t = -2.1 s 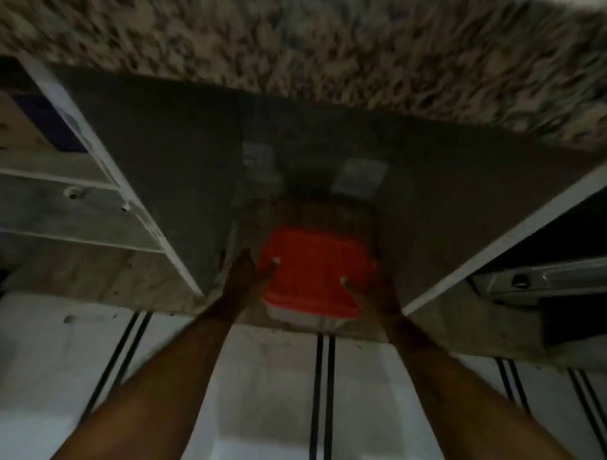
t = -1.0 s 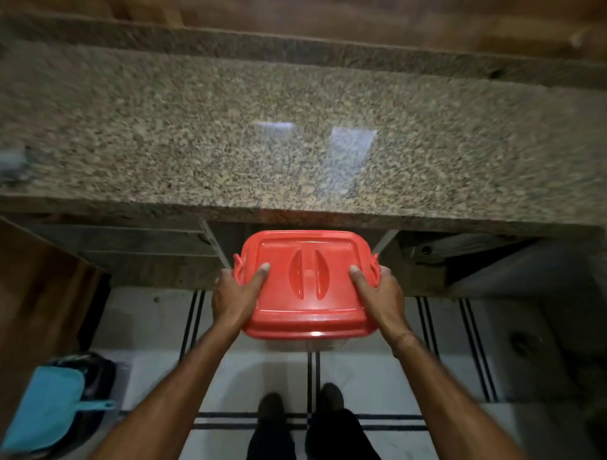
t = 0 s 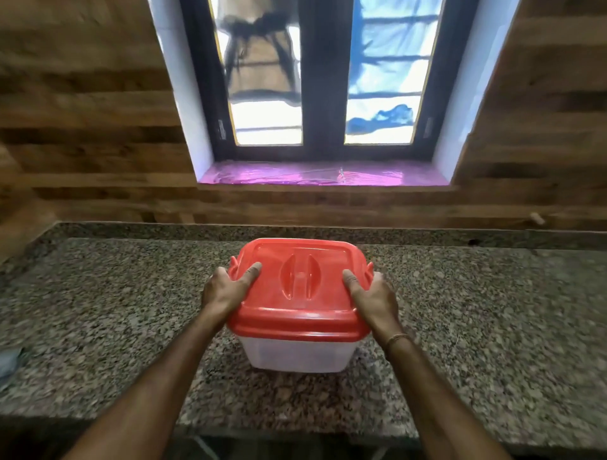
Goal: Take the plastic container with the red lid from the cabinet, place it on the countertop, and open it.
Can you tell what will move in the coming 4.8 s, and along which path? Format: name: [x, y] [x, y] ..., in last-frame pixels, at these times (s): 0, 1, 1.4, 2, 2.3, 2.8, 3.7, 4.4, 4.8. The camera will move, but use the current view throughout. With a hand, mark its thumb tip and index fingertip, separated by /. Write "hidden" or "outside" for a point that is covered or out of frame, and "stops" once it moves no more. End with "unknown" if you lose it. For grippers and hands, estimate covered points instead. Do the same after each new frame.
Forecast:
translucent plastic container: [298, 352] [288, 343] [287, 348] [287, 340] [288, 341] [277, 288] stops
red plastic lid: [300, 286] [285, 276] [288, 281] [285, 272] [287, 275] [292, 247] [433, 316] [422, 327] [414, 309]
left hand: [259, 261]/[234, 273] [239, 249]/[245, 262] [253, 259]/[238, 257] [254, 253]/[235, 242] [254, 253]/[233, 246] [256, 229]/[239, 224] [380, 272]/[354, 245] [382, 272]/[356, 245] [334, 241]/[303, 223]
right hand: [344, 265]/[363, 273] [342, 250]/[346, 274] [365, 271]/[350, 286] [331, 241]/[351, 242] [337, 256]/[347, 262] [334, 232]/[363, 226] [464, 308]/[478, 302] [452, 313]/[464, 304] [368, 226]/[369, 217]

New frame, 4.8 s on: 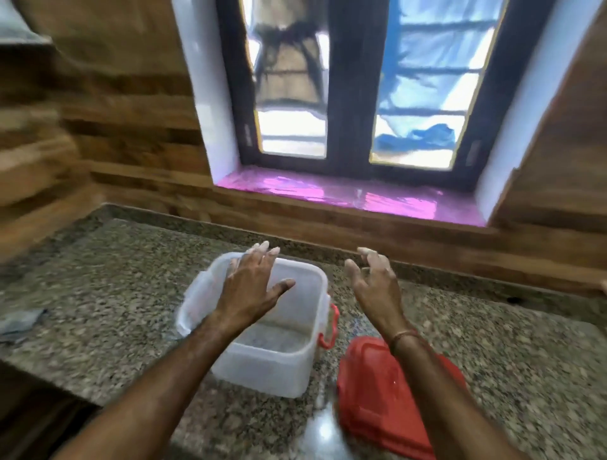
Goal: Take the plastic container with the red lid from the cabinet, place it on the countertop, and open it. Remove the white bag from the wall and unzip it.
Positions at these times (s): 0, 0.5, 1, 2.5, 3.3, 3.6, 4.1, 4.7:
white zip bag: hidden outside outside outside [73, 211] [109, 283] [123, 320] [112, 304]
left hand: [294, 278]/[277, 249] [26, 190]/[4, 158] outside outside outside [38, 256]/[24, 263] [58, 311]/[38, 316] [19, 289]/[21, 292]
right hand: [348, 265]/[357, 255] [97, 160]/[116, 146] outside outside [119, 151]/[119, 150] [155, 231]/[158, 230] [162, 274]/[157, 274] [32, 303]/[42, 317]

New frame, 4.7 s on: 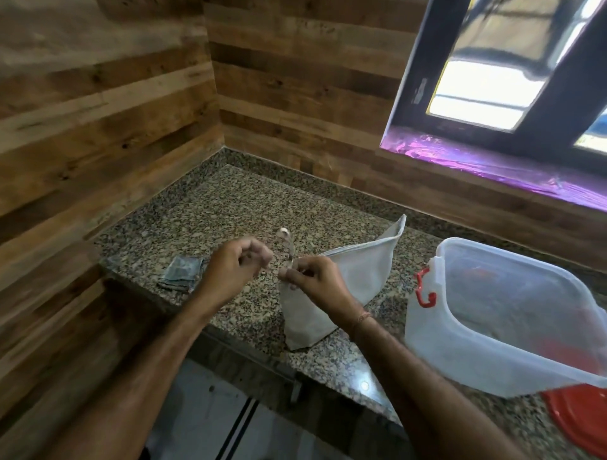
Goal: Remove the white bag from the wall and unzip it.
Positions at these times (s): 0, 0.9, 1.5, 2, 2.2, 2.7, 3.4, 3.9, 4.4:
white zip bag: [346, 280] [331, 293] [330, 275] [327, 274] [325, 278] [325, 277] [327, 284] [308, 280] [304, 282]
left hand: [272, 254]/[271, 257] [344, 271]/[323, 259] [307, 260]/[290, 264] [261, 277]/[252, 280] [254, 279]/[247, 277] [260, 263]/[266, 283] [259, 278]/[271, 300] [244, 295]/[249, 295] [260, 308]/[254, 286]
right hand: [281, 271]/[292, 287] [353, 235]/[361, 244] [389, 208]/[394, 216] [375, 209]/[375, 222] [377, 211]/[385, 222] [366, 223]/[374, 227] [367, 224]/[373, 235] [365, 238]/[363, 243] [333, 244]/[354, 250]

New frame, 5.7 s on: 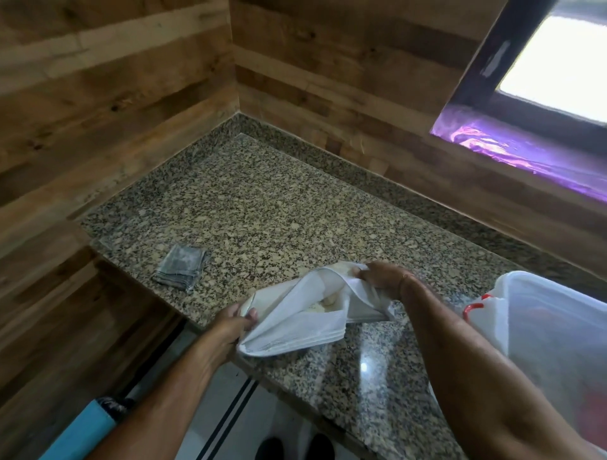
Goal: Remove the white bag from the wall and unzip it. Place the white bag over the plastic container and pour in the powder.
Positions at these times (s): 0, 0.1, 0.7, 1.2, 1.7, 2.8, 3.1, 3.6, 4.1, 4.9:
white zip bag: [311, 308] [313, 308] [530, 235] outside outside outside outside outside outside outside
left hand: [256, 313]/[256, 307] [258, 304]/[257, 299] [455, 202]/[463, 189] [566, 285]/[558, 274] [561, 289]/[535, 293] [561, 323]/[554, 299] [559, 321]/[542, 296] [566, 319]/[546, 297] outside outside
right hand: [351, 271]/[358, 285] [358, 266]/[363, 280] outside outside outside outside outside outside outside outside

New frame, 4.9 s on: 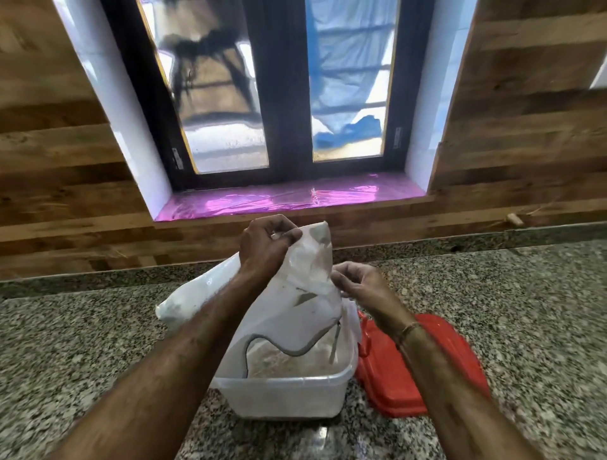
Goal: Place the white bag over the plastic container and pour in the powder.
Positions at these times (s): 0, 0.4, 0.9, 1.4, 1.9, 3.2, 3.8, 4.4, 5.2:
white zip bag: [280, 299] [282, 297] [283, 304] [275, 305] [285, 305] [277, 301] [266, 311] [268, 303] [275, 299]
left hand: [301, 232]/[298, 235] [287, 231]/[289, 234] [295, 244]/[296, 248] [299, 241]/[299, 244] [304, 251]/[299, 254] [219, 306]/[210, 297] [215, 286]/[208, 277] [216, 302]/[209, 299] [231, 320]/[224, 323]
right hand: [331, 274]/[329, 278] [334, 268]/[339, 279] [326, 263]/[328, 274] [314, 294]/[319, 297] [319, 247]/[323, 254] [340, 249]/[345, 257] [237, 261]/[253, 259] [234, 265]/[249, 268] [259, 254]/[272, 258]

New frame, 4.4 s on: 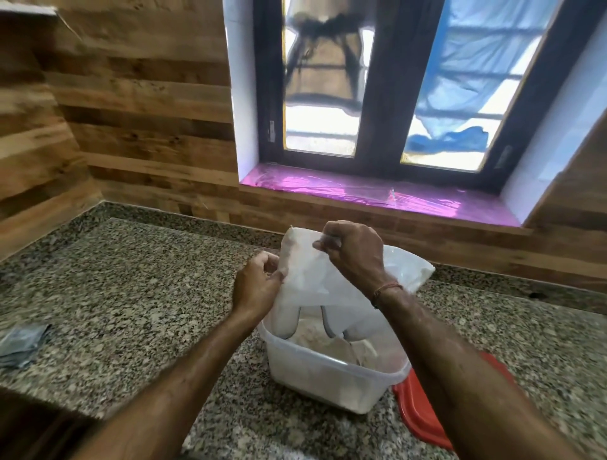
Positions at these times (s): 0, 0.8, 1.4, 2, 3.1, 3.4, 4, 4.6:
white zip bag: [334, 285] [342, 283] [340, 286] [334, 291] [337, 274] [343, 275] [333, 268] [335, 267]
left hand: [287, 269]/[282, 264] [296, 289]/[289, 290] [299, 246]/[295, 236] [299, 238]/[300, 249] [294, 233]/[284, 237] [293, 242]/[275, 243] [285, 257]/[282, 252] [287, 265]/[279, 254]
right hand: [313, 240]/[325, 247] [338, 237]/[349, 244] [324, 244]/[340, 252] [323, 249]/[330, 250] [413, 264]/[422, 264] [420, 250]/[431, 260] [396, 276]/[397, 272] [410, 251]/[409, 245]

